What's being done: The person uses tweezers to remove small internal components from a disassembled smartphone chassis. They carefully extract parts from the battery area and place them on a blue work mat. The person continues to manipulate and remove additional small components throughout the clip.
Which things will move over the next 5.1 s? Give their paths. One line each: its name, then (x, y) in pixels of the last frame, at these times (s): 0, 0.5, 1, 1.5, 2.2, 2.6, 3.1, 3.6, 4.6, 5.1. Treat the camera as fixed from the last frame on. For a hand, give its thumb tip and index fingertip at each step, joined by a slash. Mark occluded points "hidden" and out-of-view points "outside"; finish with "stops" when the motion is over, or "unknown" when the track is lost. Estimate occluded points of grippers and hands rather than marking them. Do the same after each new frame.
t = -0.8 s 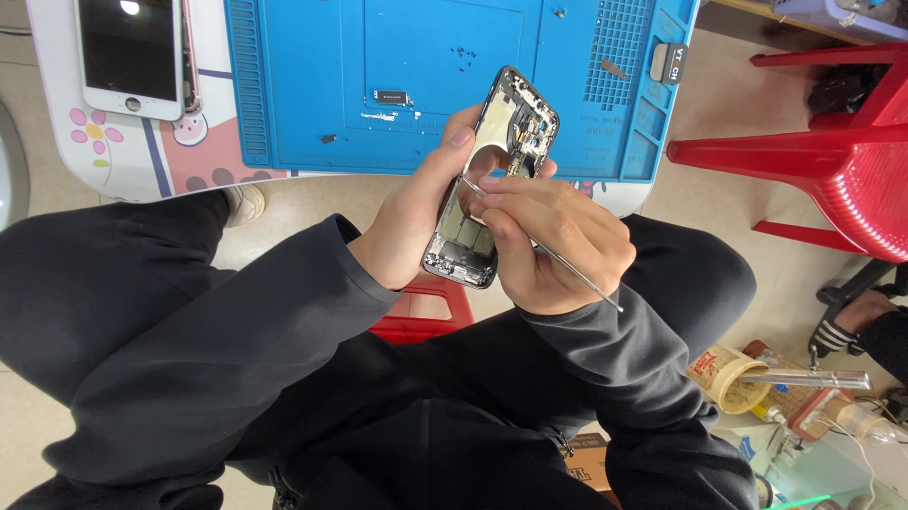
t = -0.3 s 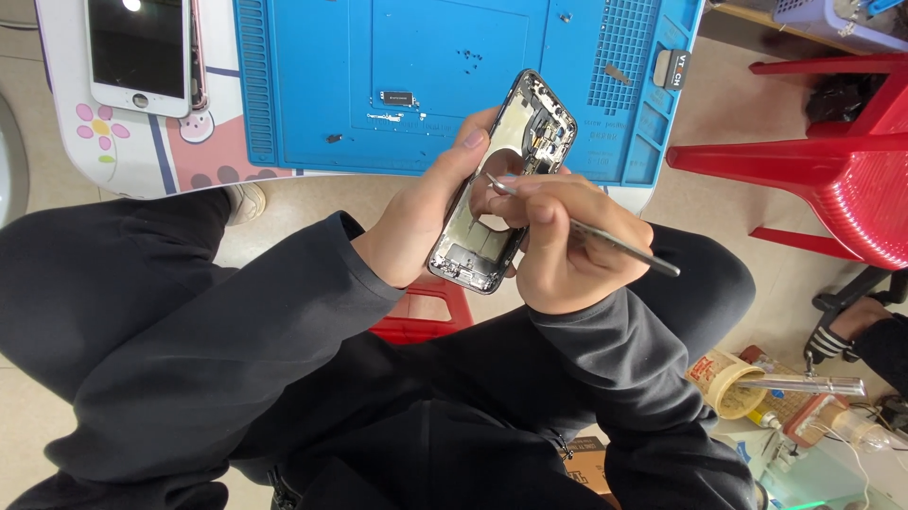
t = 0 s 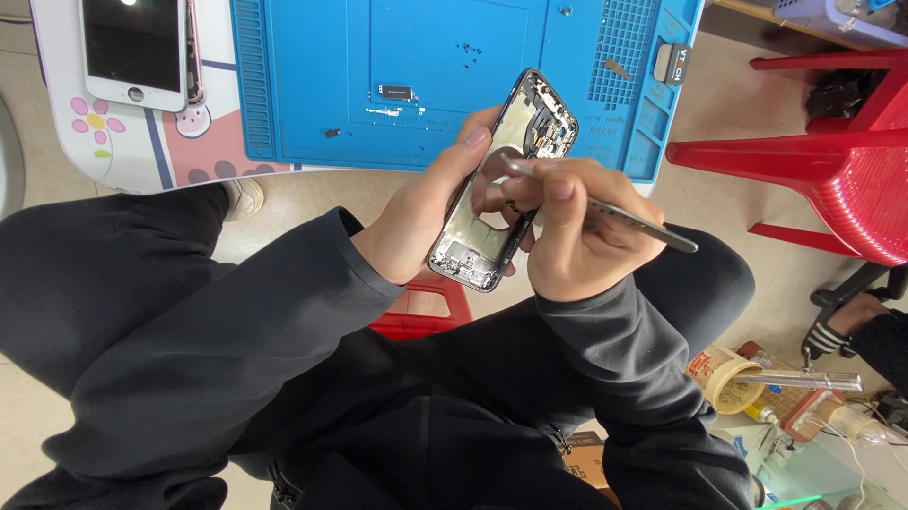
metal tweezers: (602, 207) (570, 221) (562, 232) (576, 235) (566, 238) (575, 236) (563, 231) (563, 230) (552, 219) (576, 201)
left hand: (482, 132)/(533, 107) (477, 128)/(528, 101) (474, 131)/(518, 104) (473, 135)/(512, 108) (475, 140)/(522, 112) (473, 134)/(525, 109) (473, 132)/(523, 105) (471, 137)/(514, 102) (467, 129)/(504, 99) (475, 126)/(520, 111)
right hand: (569, 172)/(537, 165) (519, 199)/(509, 191) (508, 193)/(502, 201) (536, 192)/(520, 191) (514, 203)/(507, 208) (535, 189)/(516, 193) (512, 198)/(508, 200) (514, 194)/(503, 194) (511, 182)/(495, 187) (545, 165)/(515, 161)

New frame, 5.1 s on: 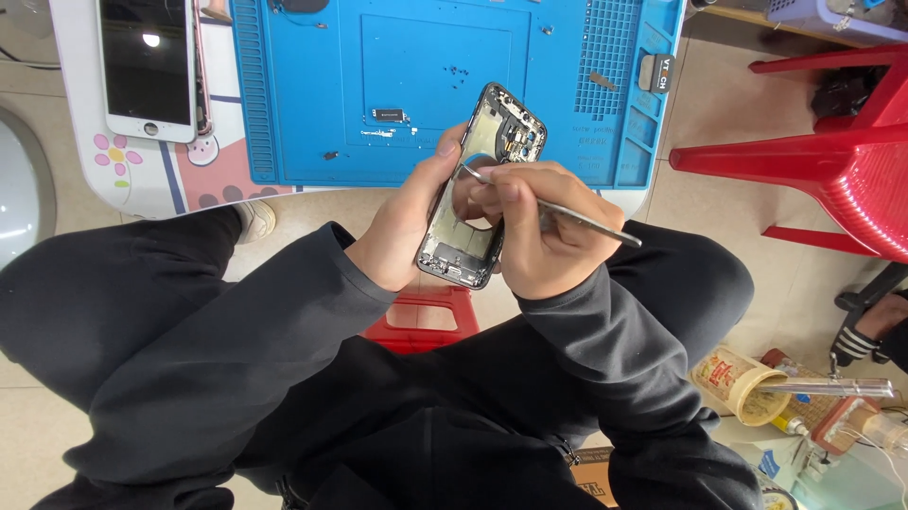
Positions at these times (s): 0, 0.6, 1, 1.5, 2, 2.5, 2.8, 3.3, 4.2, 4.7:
open smartphone chassis: (481, 186) (477, 185) (478, 190) (483, 189) (484, 192) (466, 192) (468, 207) (470, 200) (580, 133) (606, 120)
metal tweezers: (552, 207) (540, 218) (539, 213) (550, 212) (595, 181) (586, 193) (543, 208) (551, 229) (716, 130) (741, 127)
left hand: (458, 142)/(502, 125) (449, 137)/(501, 122) (457, 146)/(505, 125) (456, 145)/(501, 124) (459, 142)/(522, 137) (448, 161)/(468, 103) (463, 151)/(500, 151) (468, 153)/(483, 171) (447, 66)/(453, 58) (446, 74)/(459, 68)
right hand: (519, 175)/(493, 172) (498, 192)/(485, 188) (494, 183)/(477, 193) (512, 179)/(494, 182) (558, 150)/(530, 157) (520, 153)/(513, 159) (488, 171)/(492, 167) (507, 200)/(505, 180) (687, 98)/(690, 86) (723, 98)/(720, 87)

